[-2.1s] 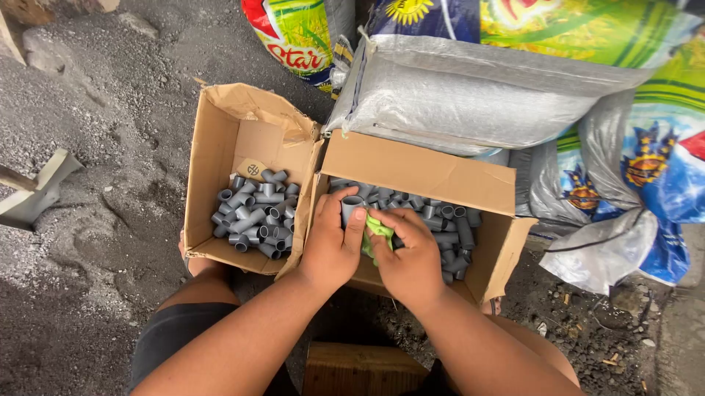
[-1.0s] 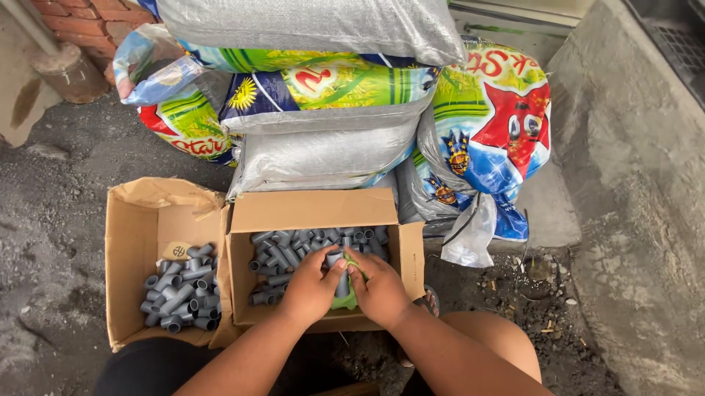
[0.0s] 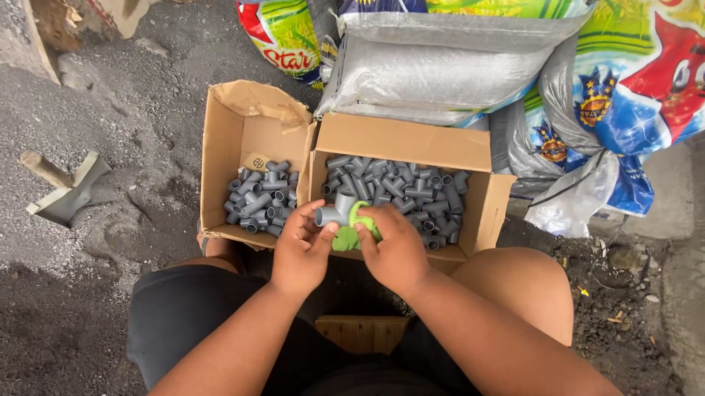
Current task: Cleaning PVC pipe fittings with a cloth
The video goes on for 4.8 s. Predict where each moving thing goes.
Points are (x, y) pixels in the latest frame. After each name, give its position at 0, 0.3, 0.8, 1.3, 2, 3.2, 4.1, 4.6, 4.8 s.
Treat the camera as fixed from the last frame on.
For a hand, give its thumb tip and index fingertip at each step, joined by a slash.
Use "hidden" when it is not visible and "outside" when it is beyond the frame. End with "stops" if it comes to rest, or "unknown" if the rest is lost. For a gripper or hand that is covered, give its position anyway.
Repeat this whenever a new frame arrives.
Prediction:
green cloth: (355, 228) (358, 224) (372, 208) (354, 224) (362, 221) (372, 211) (359, 223) (366, 210) (363, 216)
gray PVC tee fitting: (336, 212) (343, 210) (354, 212) (365, 209) (353, 202) (358, 202) (352, 207) (349, 209) (351, 214)
left hand: (330, 227)/(320, 205) (342, 223)/(332, 214) (343, 207)/(344, 216) (343, 210)/(357, 215) (346, 205)/(354, 219) (355, 210)/(360, 208) (349, 203)/(352, 220) (355, 201)/(355, 205) (353, 200)/(356, 204)
right hand: (360, 226)/(359, 211) (354, 231)/(351, 218) (372, 212)/(370, 197) (355, 237)/(351, 228) (360, 230)/(361, 220) (376, 211)/(374, 196) (360, 229)/(357, 209) (365, 214)/(372, 191) (364, 210)/(358, 189)

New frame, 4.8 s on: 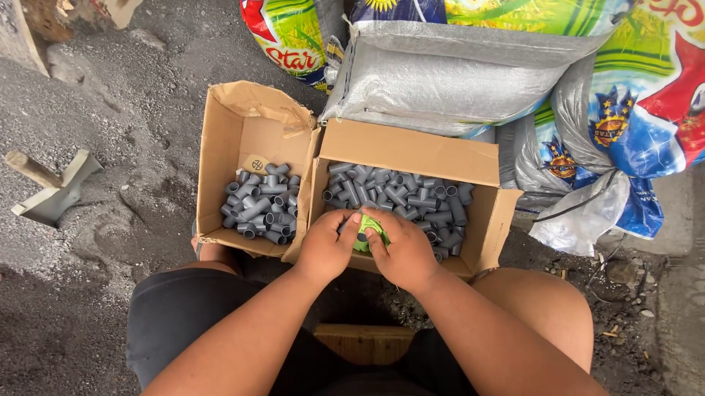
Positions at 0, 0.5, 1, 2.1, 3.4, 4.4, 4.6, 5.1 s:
gray PVC tee fitting: (355, 229) (360, 207) (361, 210) (360, 210) (363, 215) (356, 223) (357, 216) (350, 212)
left hand: (357, 215)/(360, 218) (357, 223)/(352, 197) (361, 231)/(360, 212) (361, 227)/(362, 213) (361, 231)/(361, 216) (343, 212)/(342, 225) (340, 214)/(344, 221) (347, 222)/(355, 221)
right hand: (369, 227)/(364, 205) (381, 216)/(377, 207) (367, 233)/(365, 231) (379, 223)/(372, 208) (387, 218)/(376, 209) (370, 228)/(358, 220) (377, 222)/(366, 214) (370, 227)/(359, 219)

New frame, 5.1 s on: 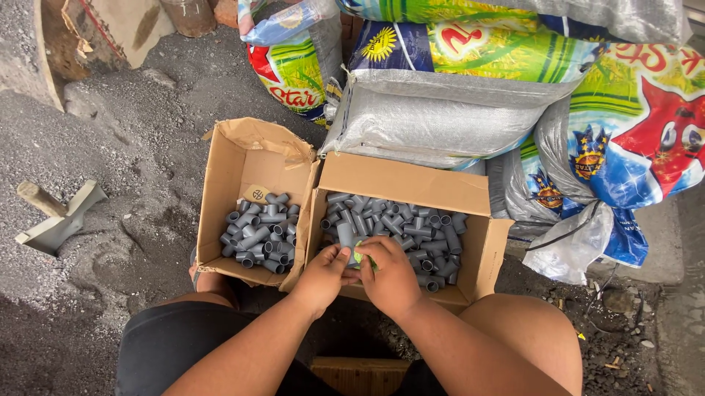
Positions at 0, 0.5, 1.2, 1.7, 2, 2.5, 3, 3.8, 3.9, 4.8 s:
green cloth: (361, 254) (368, 257) (360, 255) (365, 264) (364, 266) (359, 258) (373, 274) (378, 265) (377, 261) (377, 252)
gray PVC tee fitting: (347, 240) (343, 239) (338, 239) (344, 242) (345, 244) (340, 239) (350, 242) (334, 243) (314, 240) hidden
left hand: (344, 249)/(352, 248) (333, 246)/(346, 247) (325, 244)/(340, 246) (331, 246)/(349, 254) (333, 249)/(348, 254) (328, 245)/(345, 247) (337, 250)/(348, 250) (319, 246)/(327, 238) (304, 244)/(307, 240) (268, 255)/(262, 253)
right hand: (367, 254)/(356, 247) (378, 247)/(372, 236) (357, 252)/(358, 237) (367, 247)/(365, 243) (366, 254)/(367, 248) (365, 255)/(362, 239) (375, 251)/(369, 248) (381, 249)/(381, 238) (386, 247)/(385, 236) (382, 230)/(384, 222)

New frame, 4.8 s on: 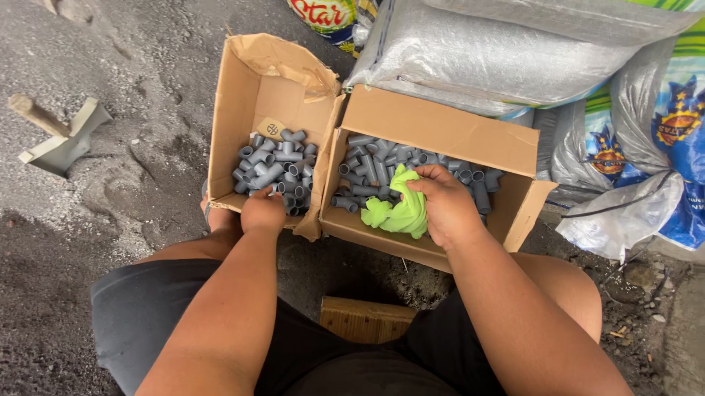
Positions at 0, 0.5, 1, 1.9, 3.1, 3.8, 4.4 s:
green cloth: (399, 206) (481, 196) (493, 201) (489, 204) (420, 254) (408, 258) (401, 249)
gray PVC tee fitting: hidden hidden hidden (345, 178) (398, 247) (387, 242) (379, 236)
left hand: (280, 196)/(274, 193) (339, 212)/(340, 203) (380, 190)/(366, 168) (362, 203)/(354, 189) (399, 256)/(392, 237) (387, 255)/(382, 227) (376, 245)/(374, 223)
right hand: (407, 183)/(411, 174) (534, 168)/(524, 162) (525, 181)/(509, 175) (511, 191)/(495, 185) (417, 257)/(424, 232) (407, 260)/(411, 236) (397, 253)/(396, 234)

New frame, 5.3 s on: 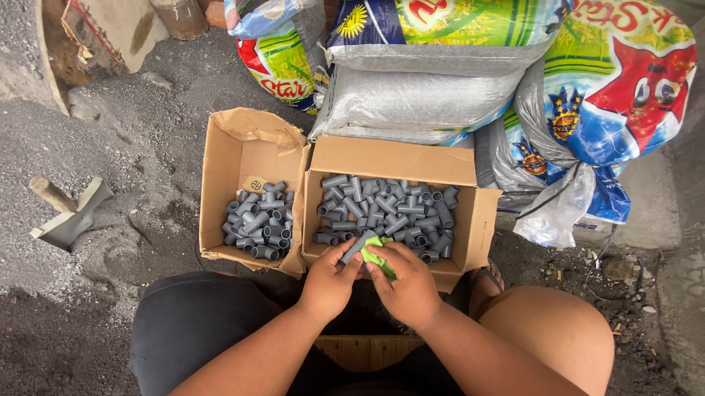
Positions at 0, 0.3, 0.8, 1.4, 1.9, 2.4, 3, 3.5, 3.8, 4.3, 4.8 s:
green cloth: (376, 253) (383, 249) (374, 251) (375, 248) (374, 249) (383, 240) (370, 249) (383, 244) (367, 251) (377, 244) (378, 251)
left hand: (357, 254)/(354, 240) (365, 261)/(358, 242) (360, 259)/(358, 242) (359, 260)/(355, 244) (356, 259)/(353, 242) (369, 260)/(360, 239) (364, 260)/(359, 236) (364, 267)/(357, 244) (362, 264)/(355, 244) (364, 267)/(356, 243) (359, 271)/(358, 242)
right hand: (372, 263)/(368, 247) (380, 255)/(375, 239) (374, 258)/(366, 243) (373, 259)/(366, 243) (368, 264)/(358, 250) (384, 242)/(378, 228) (367, 261)/(360, 249) (379, 241)/(374, 227) (361, 262)/(354, 250) (374, 248)/(371, 233) (364, 268)/(357, 251)

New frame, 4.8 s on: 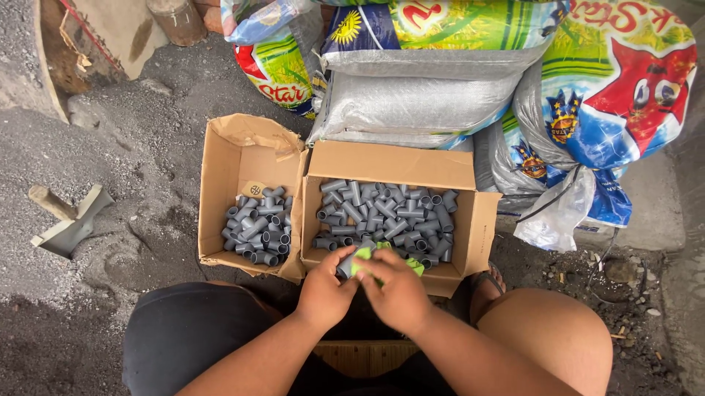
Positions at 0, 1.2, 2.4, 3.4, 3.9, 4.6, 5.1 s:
right hand: (360, 275)/(353, 258) (366, 264)/(360, 250) (365, 268)/(363, 243) (367, 264)/(359, 242) (368, 258)/(362, 238) (362, 267)/(356, 244) (370, 254)/(365, 233)

